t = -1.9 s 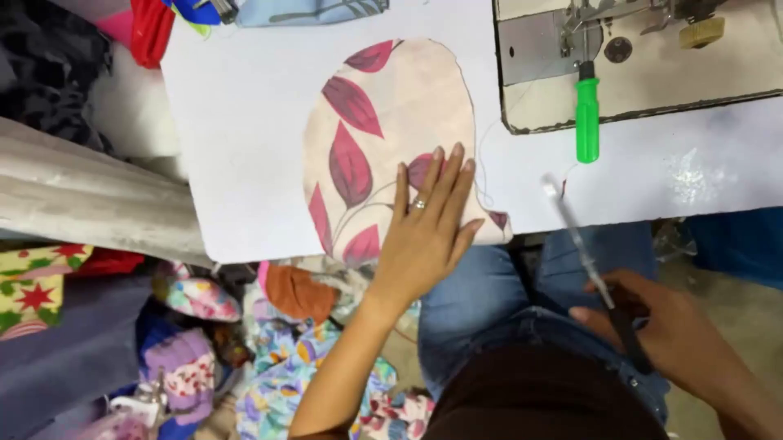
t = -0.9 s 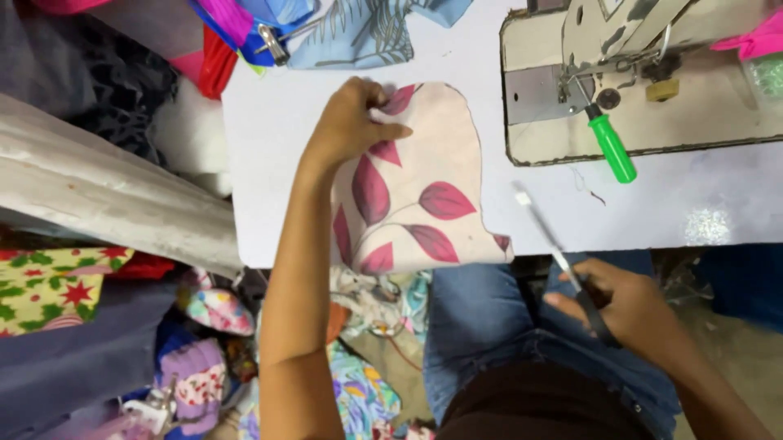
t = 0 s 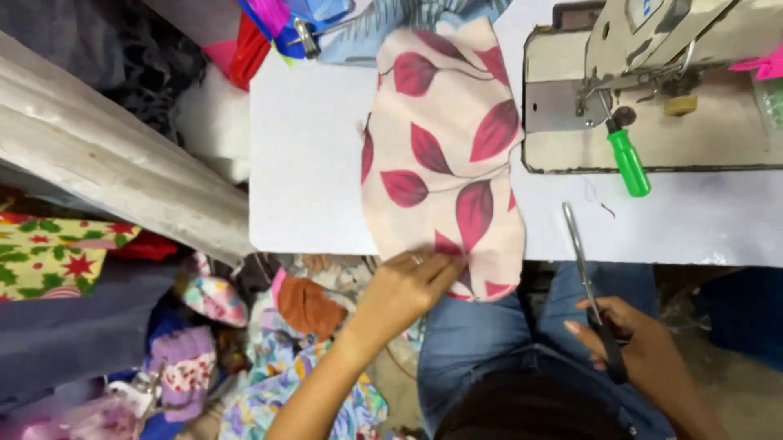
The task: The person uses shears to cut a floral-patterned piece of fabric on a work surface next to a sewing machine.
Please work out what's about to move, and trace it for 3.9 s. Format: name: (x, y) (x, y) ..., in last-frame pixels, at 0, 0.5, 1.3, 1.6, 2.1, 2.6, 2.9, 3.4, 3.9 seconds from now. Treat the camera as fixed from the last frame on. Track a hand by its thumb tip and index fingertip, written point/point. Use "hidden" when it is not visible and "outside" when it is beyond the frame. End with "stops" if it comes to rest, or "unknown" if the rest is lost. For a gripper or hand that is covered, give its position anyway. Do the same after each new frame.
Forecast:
cream fabric with pink leaves: (443, 159) (454, 159) (421, 171) (417, 178) (415, 171) (416, 169) (419, 170) (422, 170) (418, 162)
black-handled shears: (592, 306) (596, 310) (576, 334) (575, 337) (576, 348) (553, 360) (538, 347) (532, 338) (524, 347)
left hand: (444, 265)/(461, 255) (498, 110)/(490, 65) (507, 143)/(490, 85) (512, 150)/(478, 69) (415, 273)/(391, 258) (478, 286)/(462, 262) (494, 287)/(491, 271) (503, 292)/(499, 290) (497, 296)/(494, 296)
right hand: (572, 325)/(576, 314) (575, 333)/(578, 320) (561, 364)/(561, 343) (561, 370)/(559, 347) (569, 379)/(558, 358) (542, 397)/(534, 365) (526, 381)/(517, 354) (516, 362)/(506, 342) (501, 363)/(502, 345)

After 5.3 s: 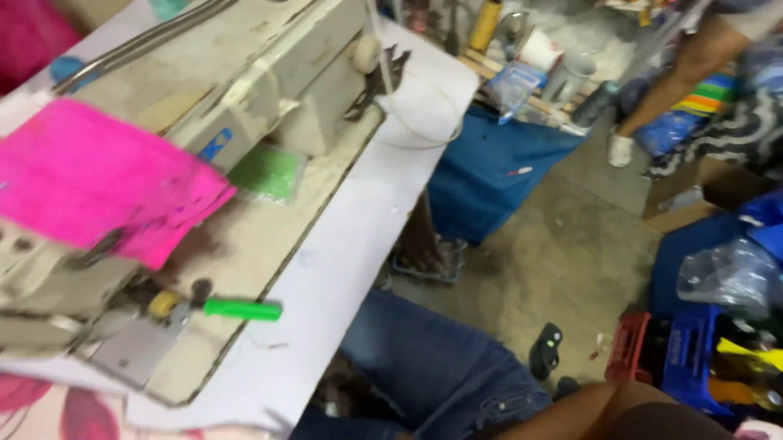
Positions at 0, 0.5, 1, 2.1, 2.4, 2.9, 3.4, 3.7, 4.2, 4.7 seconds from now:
cream fabric with pink leaves: (55, 413) (294, 232) (304, 236) (309, 238) (310, 239) (310, 241) (311, 243) stops
black-handled shears: hidden (475, 376) (485, 372) (489, 374) (489, 374) (488, 367) stops
left hand: (323, 425)/(316, 413) (424, 337)/(414, 317) (437, 341)/(421, 310) (438, 340)/(423, 310) (439, 340)/(422, 310) (437, 344)/(423, 316) (437, 346)/(422, 319) (437, 345)/(421, 318) (440, 349)/(430, 324) (440, 350)/(427, 323)

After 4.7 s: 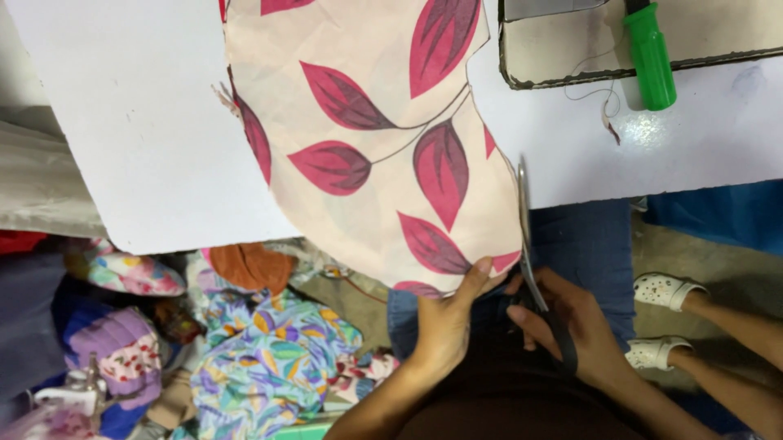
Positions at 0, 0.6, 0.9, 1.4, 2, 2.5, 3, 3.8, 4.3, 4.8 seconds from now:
cream fabric with pink leaves: (365, 122) (368, 124) (369, 125) (371, 126) (376, 128) (377, 132) (378, 135) (380, 142) stops
left hand: (487, 262)/(470, 235) (490, 265)/(470, 234) (492, 266)/(479, 239) (492, 270)/(473, 239) (481, 267)/(468, 266) (482, 272)/(463, 251) (482, 273)/(462, 248) (482, 282)/(466, 261) (480, 285)/(468, 265) (477, 288)/(462, 269)
right hand: (509, 309)/(513, 297) (513, 316)/(514, 302) (510, 316)/(506, 296) (512, 306)/(514, 293) (511, 313)/(517, 303) (518, 305)/(525, 304) (521, 312)/(525, 307) (524, 307)/(531, 299) (529, 317)/(529, 305) (525, 314)/(532, 305)

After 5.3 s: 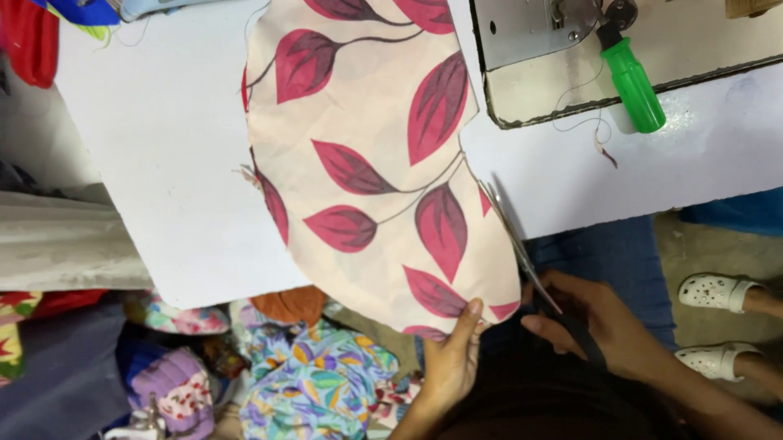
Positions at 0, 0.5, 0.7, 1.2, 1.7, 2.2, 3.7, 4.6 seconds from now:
left hand: (477, 303)/(462, 288) (477, 307)/(461, 292) (478, 307)/(461, 289) (477, 309)/(462, 290) (477, 310)/(462, 290) (478, 311)/(464, 293) (480, 318)/(469, 295) (479, 320)/(466, 291)

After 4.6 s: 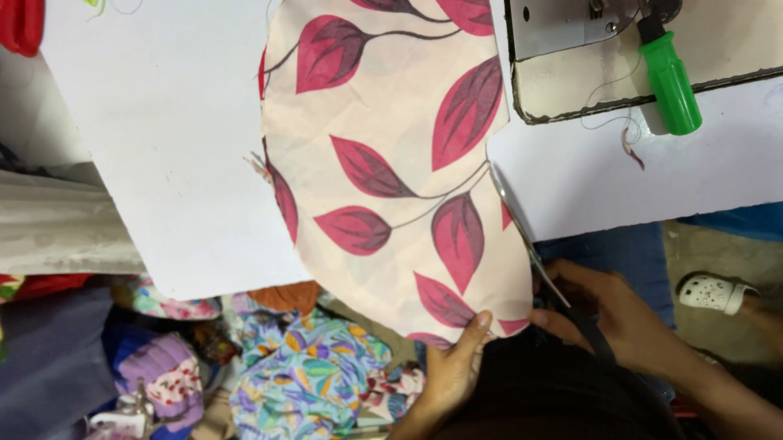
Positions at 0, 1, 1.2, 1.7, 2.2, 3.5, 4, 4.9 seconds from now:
cream fabric with pink leaves: (384, 175) (388, 178) (388, 179) (387, 178) (386, 172) (357, 127) (364, 126) (373, 137)
black-handled shears: (546, 274) (545, 273) (543, 281) (541, 275) (543, 282) (563, 294) (565, 293) (546, 282)
left hand: (486, 315)/(473, 285) (486, 318)/(476, 287) (484, 324)/(473, 290) (482, 321)/(472, 287) (499, 370)/(512, 336) (467, 183)/(471, 164) (453, 187)/(479, 178) (469, 224)/(529, 171)
right hand: (528, 314)/(531, 305) (524, 312)/(536, 305) (522, 322)/(531, 310) (520, 315)/(533, 310) (526, 325)/(520, 303) (548, 332)/(546, 315) (547, 335)/(560, 287) (535, 314)/(549, 278)

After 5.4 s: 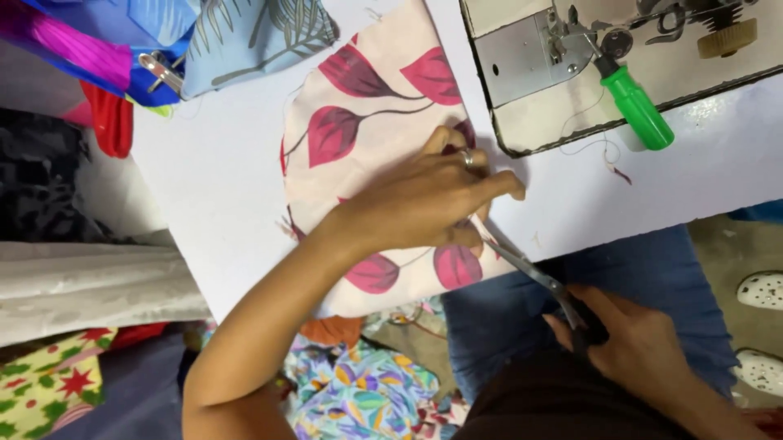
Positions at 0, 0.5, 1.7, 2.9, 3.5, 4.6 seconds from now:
cream fabric with pink leaves: (382, 177) (388, 174) (381, 194) (378, 187) (379, 195) (400, 244)
black-handled shears: (559, 293) (562, 292) (604, 308) (599, 319) (603, 338) (526, 343)
left hand: (478, 245)/(518, 193) (481, 232)/(522, 187) (462, 218)/(464, 156) (397, 315)/(391, 305) (491, 314)/(495, 300) (489, 399)/(493, 355)
right hand: (553, 320)/(567, 293) (555, 319)/(569, 294) (595, 348)/(612, 308) (594, 350)/(584, 331) (610, 381)/(581, 354) (521, 382)/(494, 344)

